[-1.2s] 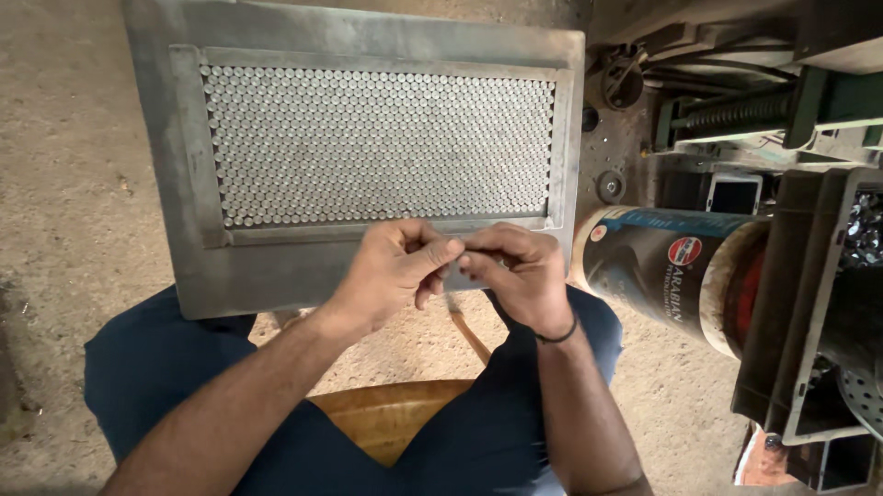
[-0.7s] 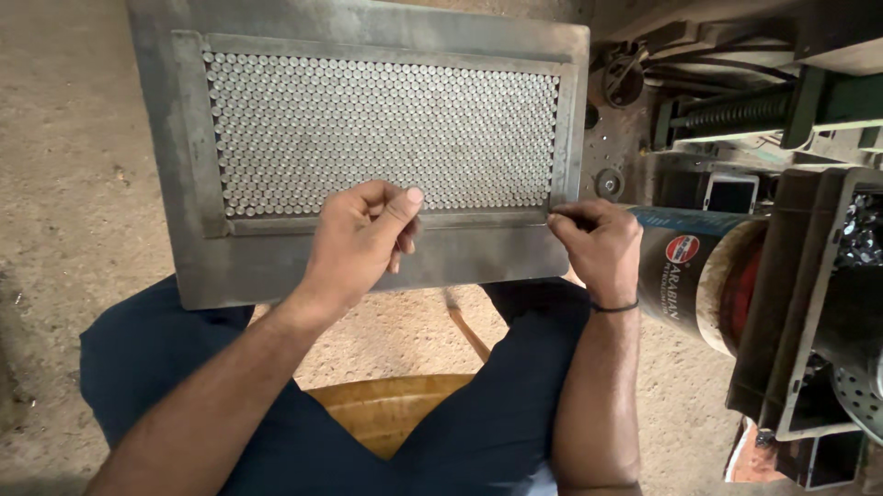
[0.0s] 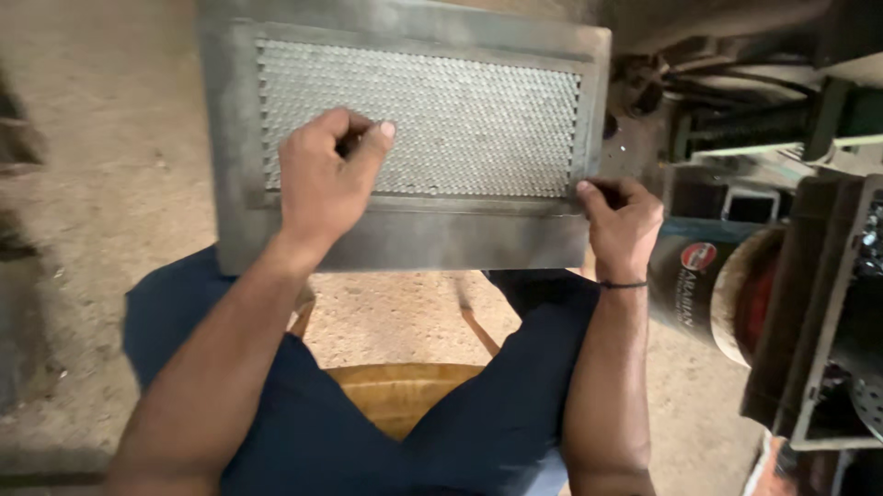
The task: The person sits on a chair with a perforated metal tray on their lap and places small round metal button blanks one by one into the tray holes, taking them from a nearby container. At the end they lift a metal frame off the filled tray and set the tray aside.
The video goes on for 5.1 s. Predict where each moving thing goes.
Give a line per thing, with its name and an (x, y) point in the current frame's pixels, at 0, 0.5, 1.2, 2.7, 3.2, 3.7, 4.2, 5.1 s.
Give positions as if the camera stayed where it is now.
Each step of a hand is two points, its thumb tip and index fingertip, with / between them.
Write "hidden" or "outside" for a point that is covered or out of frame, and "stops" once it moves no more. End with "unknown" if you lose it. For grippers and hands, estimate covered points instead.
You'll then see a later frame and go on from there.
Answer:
rectangular metal frame: (418, 120) (418, 120) (425, 123) (420, 109) (422, 109) (422, 108) (424, 111) (437, 93)
left hand: (386, 130)/(371, 140) (260, 155)/(194, 135) (297, 202)/(225, 143) (294, 190)/(228, 145) (294, 190)/(228, 144) (295, 189)/(233, 144) (294, 193)/(232, 149) (240, 155)/(230, 143)
right hand: (585, 186)/(591, 183) (565, 197)/(603, 170) (551, 214)/(589, 168) (552, 196)/(592, 170) (553, 196)/(591, 170) (571, 185)/(587, 167) (606, 186)/(595, 171) (682, 188)/(663, 163)

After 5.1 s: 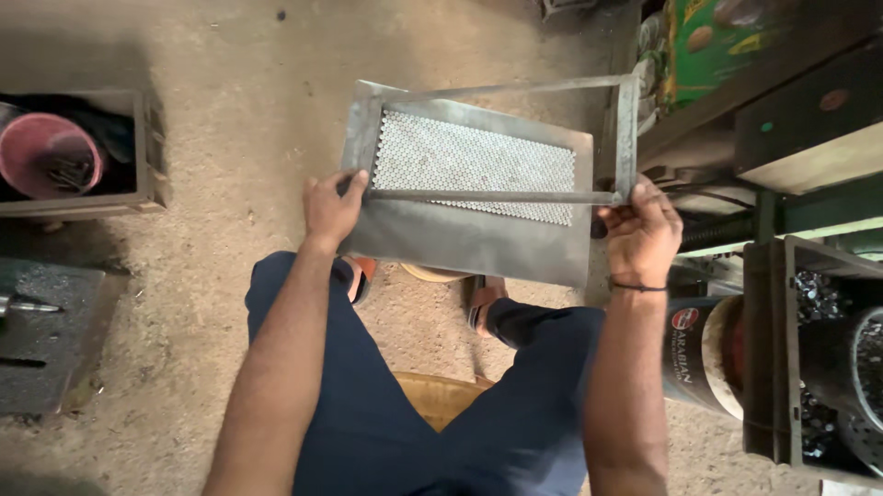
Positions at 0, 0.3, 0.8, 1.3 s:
rectangular metal frame: (497, 143) (494, 120) (740, 90) (826, 212)
left hand: (366, 175)/(355, 173) (356, 165)/(350, 172) (363, 185)/(363, 179) (412, 222)/(414, 213)
right hand: (643, 189)/(631, 177) (634, 129)/(609, 146) outside/(827, 244) outside/(848, 328)

